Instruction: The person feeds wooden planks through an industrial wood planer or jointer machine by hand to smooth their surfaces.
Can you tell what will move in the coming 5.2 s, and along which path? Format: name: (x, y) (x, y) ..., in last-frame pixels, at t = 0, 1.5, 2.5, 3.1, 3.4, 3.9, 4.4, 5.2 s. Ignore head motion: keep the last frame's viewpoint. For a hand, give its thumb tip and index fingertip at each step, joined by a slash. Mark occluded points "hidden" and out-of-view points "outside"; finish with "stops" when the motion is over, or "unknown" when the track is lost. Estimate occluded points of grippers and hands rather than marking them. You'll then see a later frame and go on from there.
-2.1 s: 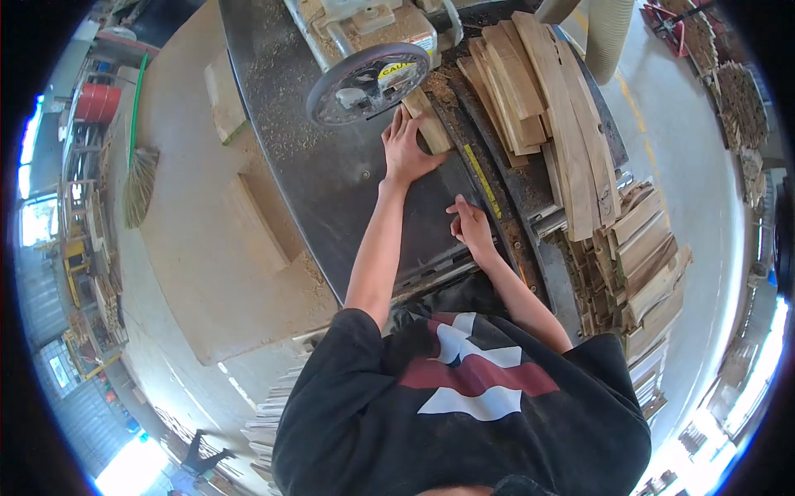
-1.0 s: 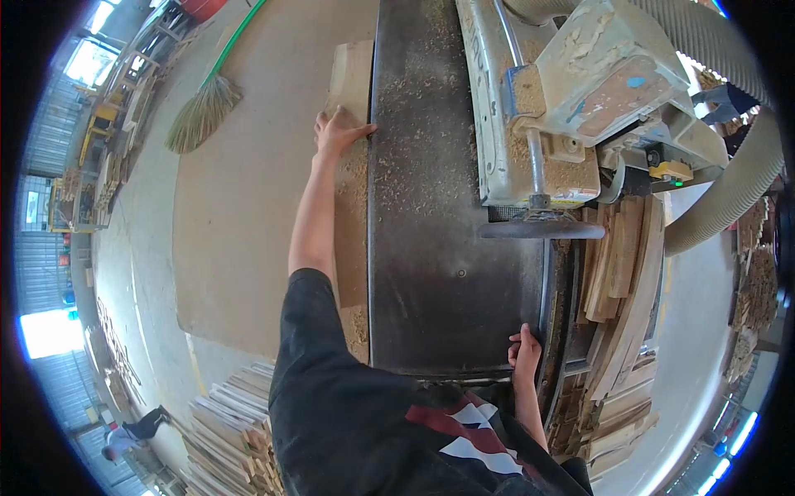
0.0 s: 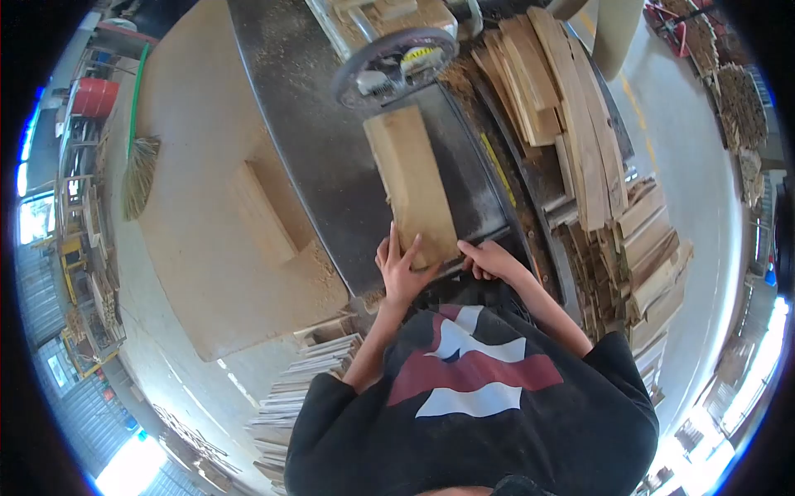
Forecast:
wide light wooden plank: (411, 186) (411, 95) hidden hidden hidden hidden hidden hidden
reddish-brown wooden plank: hidden hidden (248, 26) (278, 97) (361, 111) (431, 183) (451, 141) (428, 97)
left hand: (434, 264)/(421, 237) (420, 193)/(401, 166) (271, 42)/(246, 42) (325, 146)/(306, 127) (418, 165)/(397, 142) (453, 264)/(457, 240) (473, 207)/(479, 187) (434, 121)/(423, 122)
right hand: (459, 242)/(466, 267) (429, 91)/(419, 115) (438, 171)/(440, 172) (435, 172)/(439, 177) (445, 170)/(444, 176) (462, 251)/(476, 277) (483, 205)/(473, 235) (476, 207)/(469, 238)

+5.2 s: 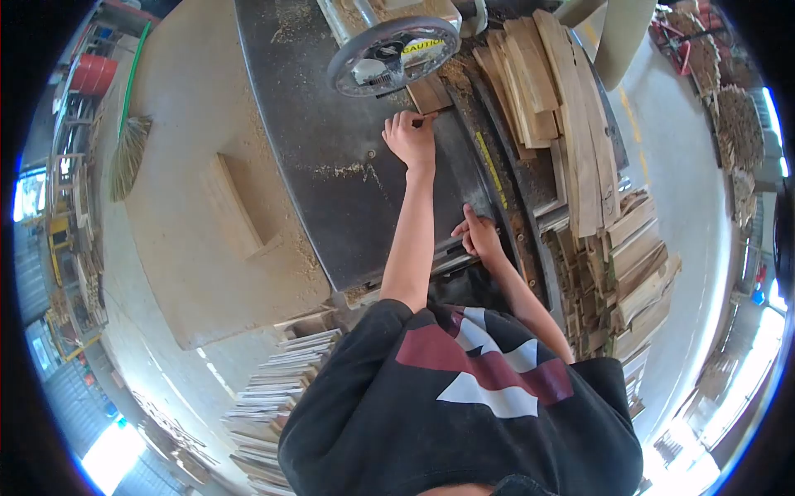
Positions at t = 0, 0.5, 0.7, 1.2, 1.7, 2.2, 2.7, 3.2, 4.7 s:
tan wooden plank: (232, 206) (232, 206) (227, 203) (231, 204) (232, 206) (231, 206) (234, 203) (238, 205) (448, 149)
left hand: (430, 117)/(419, 116) (336, 158)/(324, 153) (259, 220)/(231, 224) (263, 237)/(239, 232) (264, 236)/(239, 234) (264, 237)/(239, 234) (263, 237)/(240, 233) (262, 236)/(240, 232) (458, 218)/(460, 189)

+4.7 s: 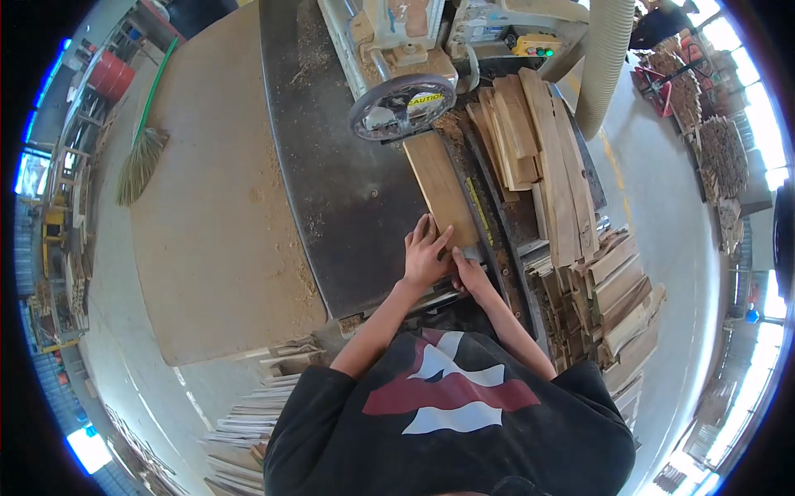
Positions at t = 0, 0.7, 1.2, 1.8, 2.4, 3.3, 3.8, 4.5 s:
tan wooden plank: (441, 192) (441, 186) (439, 185) (440, 184) (430, 159) (424, 145) hidden hidden
left hand: (448, 253)/(451, 226) (449, 250)/(451, 225) (448, 250)/(449, 224) (446, 248)/(450, 223) (437, 206)/(431, 180) (424, 170)/(416, 148) (419, 136)/(410, 145) (357, 341)/(351, 352)
right hand: (455, 248)/(451, 275) (454, 242)/(446, 270) (454, 243)/(450, 271) (459, 238)/(446, 266) (457, 241)/(445, 275) (456, 241)/(446, 276) (459, 240)/(443, 272) (449, 229)/(440, 247)

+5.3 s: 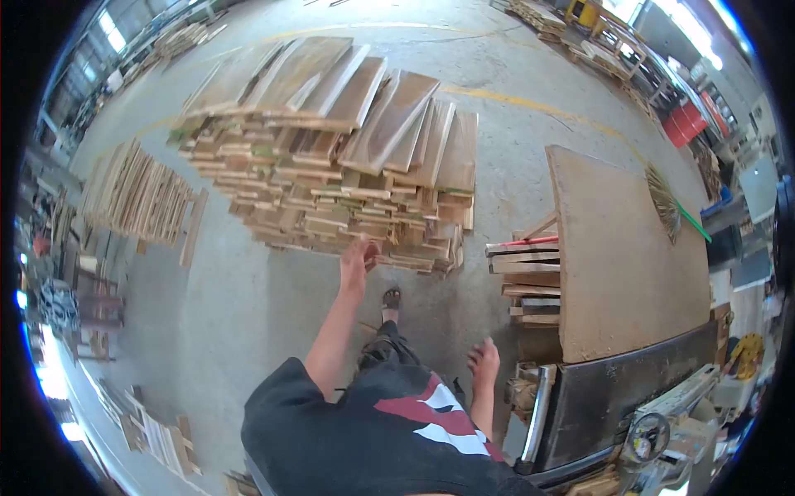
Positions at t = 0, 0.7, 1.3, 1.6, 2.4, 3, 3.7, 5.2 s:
dark plank with rough bark edge: (391, 122) (432, 118) (443, 115) (443, 114) (447, 122) (452, 113) (445, 154) (504, 188)
bundle of narrow tan planks: (437, 146) (437, 146) (437, 146) (437, 146) (399, 140) (407, 141) (405, 181) (419, 173)
left hand: (361, 236)/(372, 244) (379, 148)/(395, 156) (391, 146)/(402, 161) (394, 146)/(401, 169) (395, 155)/(406, 172) (367, 148)/(386, 156) (378, 216)/(388, 215) (367, 193)/(387, 193)
right hand: (490, 340)/(484, 340) (416, 155)/(444, 164) (421, 159)/(453, 165) (424, 158)/(458, 164) (437, 166)/(464, 172) (452, 150)/(482, 166) (459, 200)/(478, 215) (464, 244)/(457, 233)

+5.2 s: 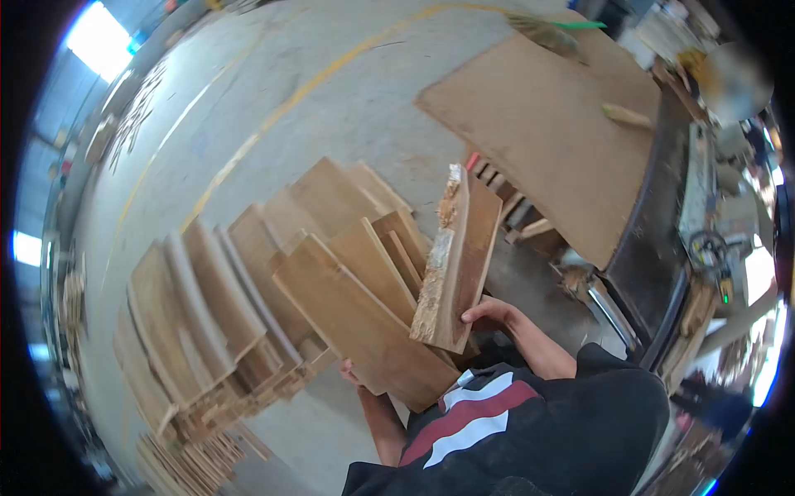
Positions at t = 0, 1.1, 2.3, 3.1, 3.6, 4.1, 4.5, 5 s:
dark plank with rough bark edge: (456, 257) (540, 259) hidden hidden (602, 203) stops
bundle of narrow tan planks: (360, 310) (481, 206) (554, 174) stops
bundle of wide live-edge boards: (205, 308) (205, 308) (193, 352) (217, 354) (249, 369) (267, 312) (390, 186) (481, 121)
left hand: (342, 361)/(351, 331) (474, 208)/(469, 184) (184, 420)/(199, 420) (200, 430)/(212, 414) (228, 430)/(228, 414) (251, 384)/(233, 362) (337, 211)/(326, 175) (479, 113)/(449, 83)
right hand: (463, 321)/(442, 303) (522, 204)/(530, 220) (207, 365)/(215, 332) (207, 342)/(215, 346) (260, 358)/(268, 358) (342, 298)/(335, 298) (471, 189)/(443, 193) (598, 112)/(609, 122)

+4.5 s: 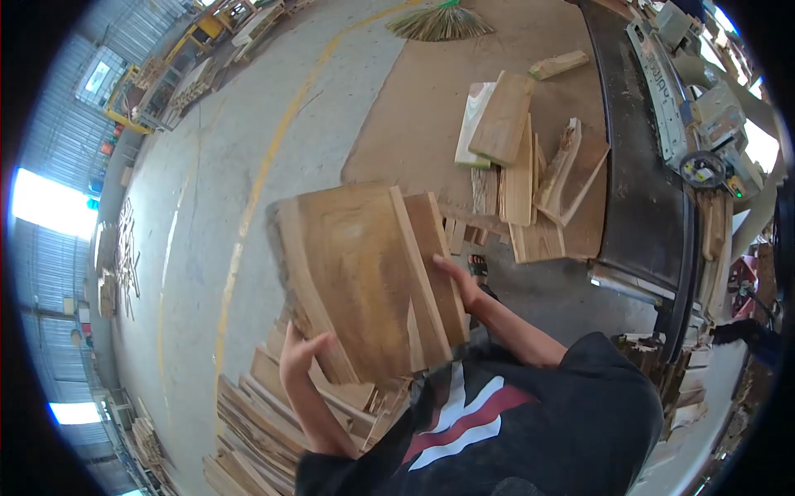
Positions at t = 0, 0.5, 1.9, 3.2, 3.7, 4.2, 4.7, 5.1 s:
dark plank with rough bark edge: (573, 174) (573, 174) (573, 174) (573, 174) (578, 176) (645, 224) (669, 230) (673, 217)
bundle of wide live-edge boards: (366, 279) (427, 153) (411, 164) stops
smooth light-brown plank: (502, 118) (502, 118) (476, 104) (421, 127) stops
left hand: (329, 336)/(308, 301) (415, 163)/(377, 142) (400, 139)/(384, 153) (522, 158)/(512, 142) (597, 211)/(587, 181) (657, 276)/(656, 249) (678, 273)/(681, 250) (678, 247)/(682, 224)
right hand: (432, 262)/(412, 269) (528, 97)/(544, 98) (481, 95)/(497, 91) unknown

